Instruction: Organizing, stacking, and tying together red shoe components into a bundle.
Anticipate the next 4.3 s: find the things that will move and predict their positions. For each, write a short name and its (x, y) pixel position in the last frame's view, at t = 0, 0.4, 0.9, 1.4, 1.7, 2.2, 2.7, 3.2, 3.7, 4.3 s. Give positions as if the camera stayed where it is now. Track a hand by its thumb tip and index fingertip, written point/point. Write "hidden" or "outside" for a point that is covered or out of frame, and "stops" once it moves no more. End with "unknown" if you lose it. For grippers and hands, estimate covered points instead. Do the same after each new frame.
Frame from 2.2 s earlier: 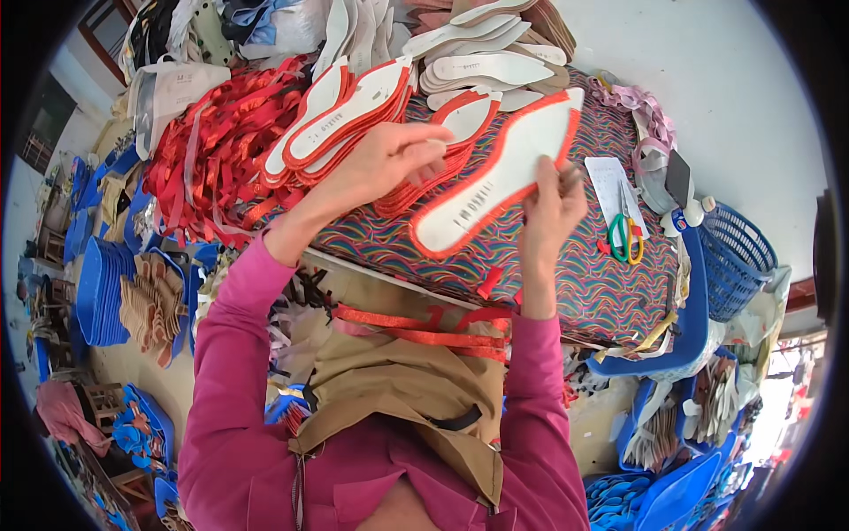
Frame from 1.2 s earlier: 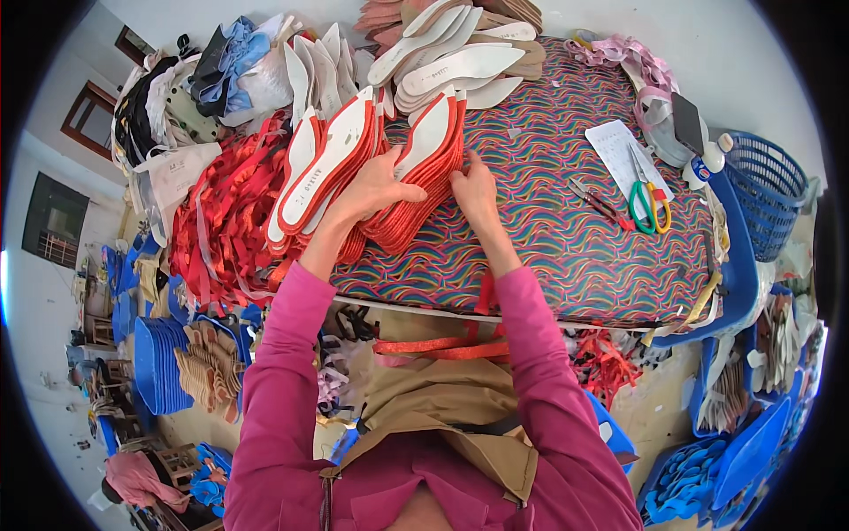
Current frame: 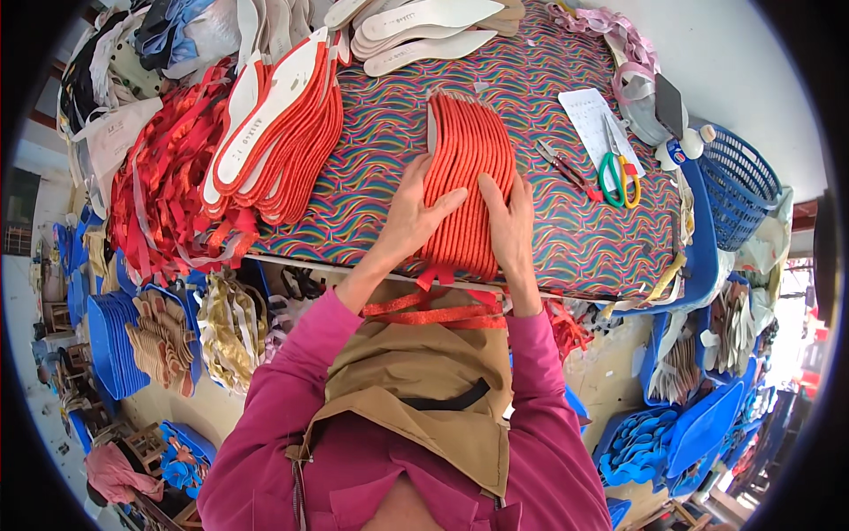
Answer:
stack of red-trimmed insoles: (467, 179) (497, 178) (499, 175) (491, 179) stops
stack of red-trimmed insoles: (285, 133) (285, 133) (285, 133) (294, 133) (301, 131) (310, 157) (373, 167) (326, 104) (366, 150) (396, 165)
left hand: (462, 200)/(451, 167) (495, 183)/(484, 156) (485, 180)/(469, 159) (313, 121)/(278, 77) (300, 144)/(271, 101) (307, 164)/(286, 132) (365, 178)/(360, 157) (351, 195)/(322, 136) (366, 186)/(358, 147) (383, 176)/(381, 152)
right hand: (482, 185)/(495, 166) (522, 176)/(523, 176) (547, 172)/(547, 172) (356, 172)/(360, 154) (335, 139)/(346, 129) (343, 168)/(353, 127) (400, 169)/(422, 129) (373, 170)/(431, 93) (384, 165)/(429, 123) (552, 175)/(573, 161)

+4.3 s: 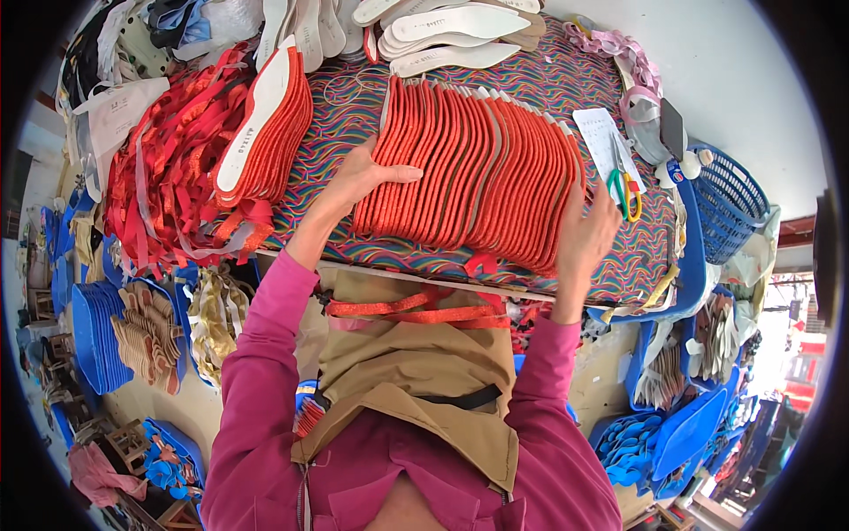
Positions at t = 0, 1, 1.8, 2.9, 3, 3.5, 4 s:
stack of red-trimmed insoles: (427, 165) (456, 174) (460, 168) (453, 167) (454, 168) (443, 168) (425, 172)
left hand: (411, 174)/(407, 150) (445, 195)/(427, 157) (484, 253)/(498, 183) (457, 202)/(438, 146) (445, 189)/(422, 143) (440, 181)/(420, 142) (283, 117)/(245, 92)
right hand: (573, 187)/(592, 174) (561, 195)/(570, 185) (513, 202)/(565, 162) (560, 190)/(587, 164) (567, 190)/(585, 171) (567, 194)/(576, 181) (572, 183)/(593, 173)

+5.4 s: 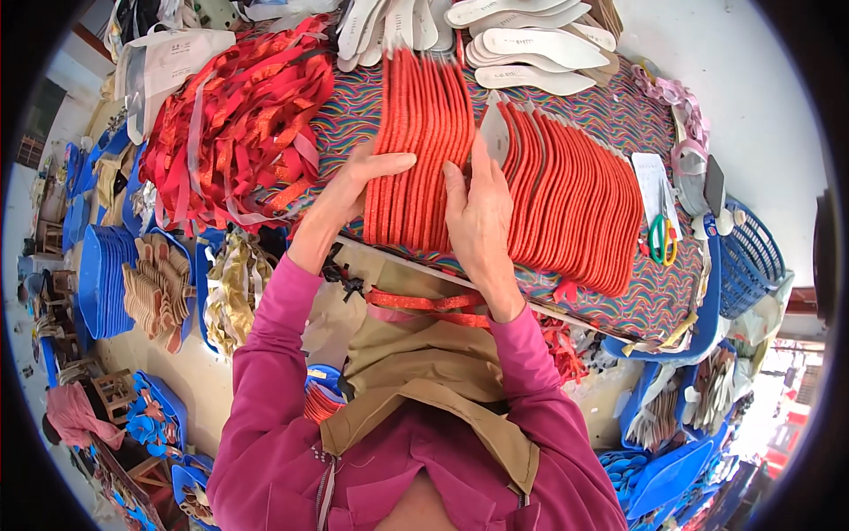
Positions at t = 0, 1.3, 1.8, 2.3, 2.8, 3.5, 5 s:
stack of red-trimmed insoles: (604, 216) (611, 228) (628, 240) (629, 243) (628, 242) (627, 239) (627, 233)
stack of red-trimmed insoles: (533, 189) (554, 202) (582, 212) (583, 215) (580, 215) (577, 214) (574, 210)
stack of red-trimmed insoles: (418, 149) (458, 172) stops
left hand: (413, 171)/(421, 139) (458, 161)/(463, 155) (419, 144)/(431, 132) (412, 146)/(416, 132) (413, 148)/(418, 132) (414, 147)/(417, 130) (419, 149)/(425, 134)
right hand: (453, 174)/(470, 142) (626, 244)/(625, 236) (627, 275)/(621, 259) (619, 275)/(623, 257) (611, 276)/(619, 257) (603, 279)/(622, 257) (578, 277)/(630, 255)

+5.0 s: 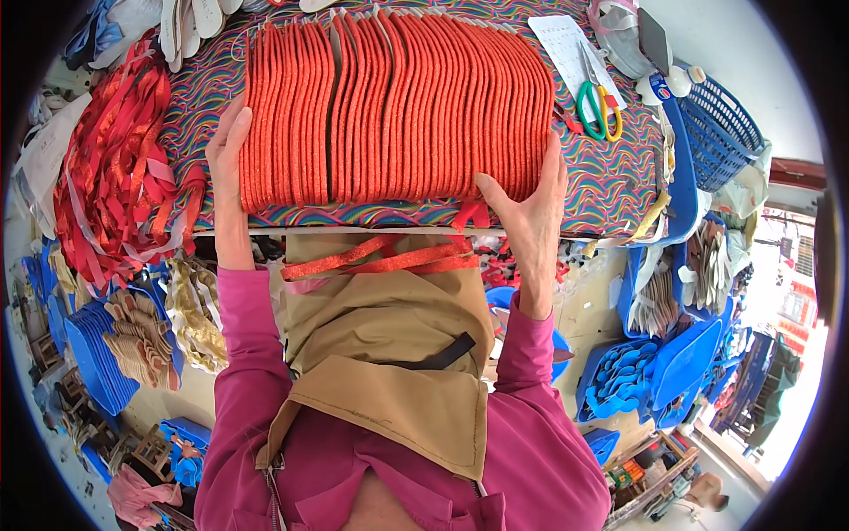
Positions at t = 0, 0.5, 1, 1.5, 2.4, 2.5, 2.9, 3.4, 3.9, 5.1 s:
stack of red-trimmed insoles: (504, 109) (501, 107) (498, 104) (496, 103) (487, 104) (487, 102) (483, 103) (482, 105) (476, 105) hidden
right hand: (481, 182)/(549, 136) (469, 183)/(536, 130) (463, 182)/(531, 129) (454, 184)/(516, 128) (440, 179)/(484, 125) (439, 180)/(482, 124) (425, 175)/(469, 118) (411, 174)/(450, 114) (398, 172)/(432, 109) unknown

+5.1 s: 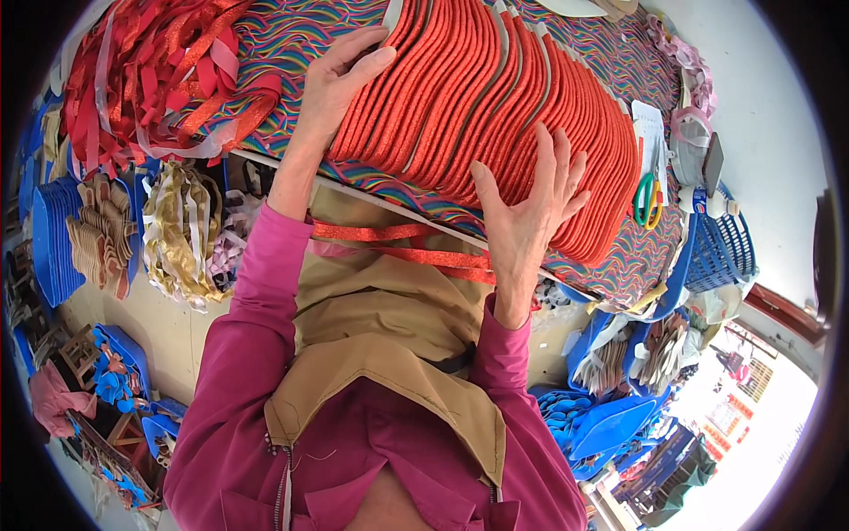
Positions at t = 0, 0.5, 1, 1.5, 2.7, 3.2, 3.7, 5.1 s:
stack of red-trimmed insoles: hidden (413, 84) (417, 85) (418, 82) (417, 81) (417, 79) (417, 78) (391, 67)

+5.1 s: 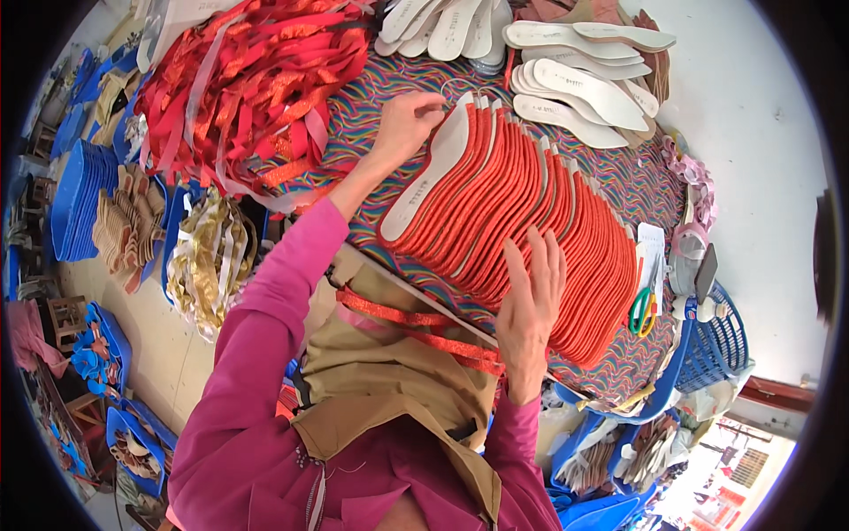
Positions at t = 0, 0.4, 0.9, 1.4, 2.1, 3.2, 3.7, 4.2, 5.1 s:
thin beige rubber band: (455, 92) hidden hidden hidden (480, 86) (571, 314) (601, 341) (604, 348) (574, 324)
thin beige rubber band: hidden hidden hidden hidden (480, 86) (569, 314) (598, 336) (599, 348) (673, 341)
left hand: (443, 118)/(444, 109) (454, 91)/(452, 83) (466, 88)/(468, 79) (479, 79)/(483, 74) (474, 81)/(473, 82) (580, 276)/(588, 271) (596, 333)/(619, 316) (592, 333)/(595, 328) (569, 295)/(567, 303)
right hand: (514, 285)/(505, 243) (572, 268)/(562, 231) (553, 290)/(548, 262) (553, 301)/(553, 276) (552, 305)/(552, 282) (581, 312)/(576, 306) (611, 333)/(607, 324) (598, 362)/(588, 362) (678, 349)/(673, 347)

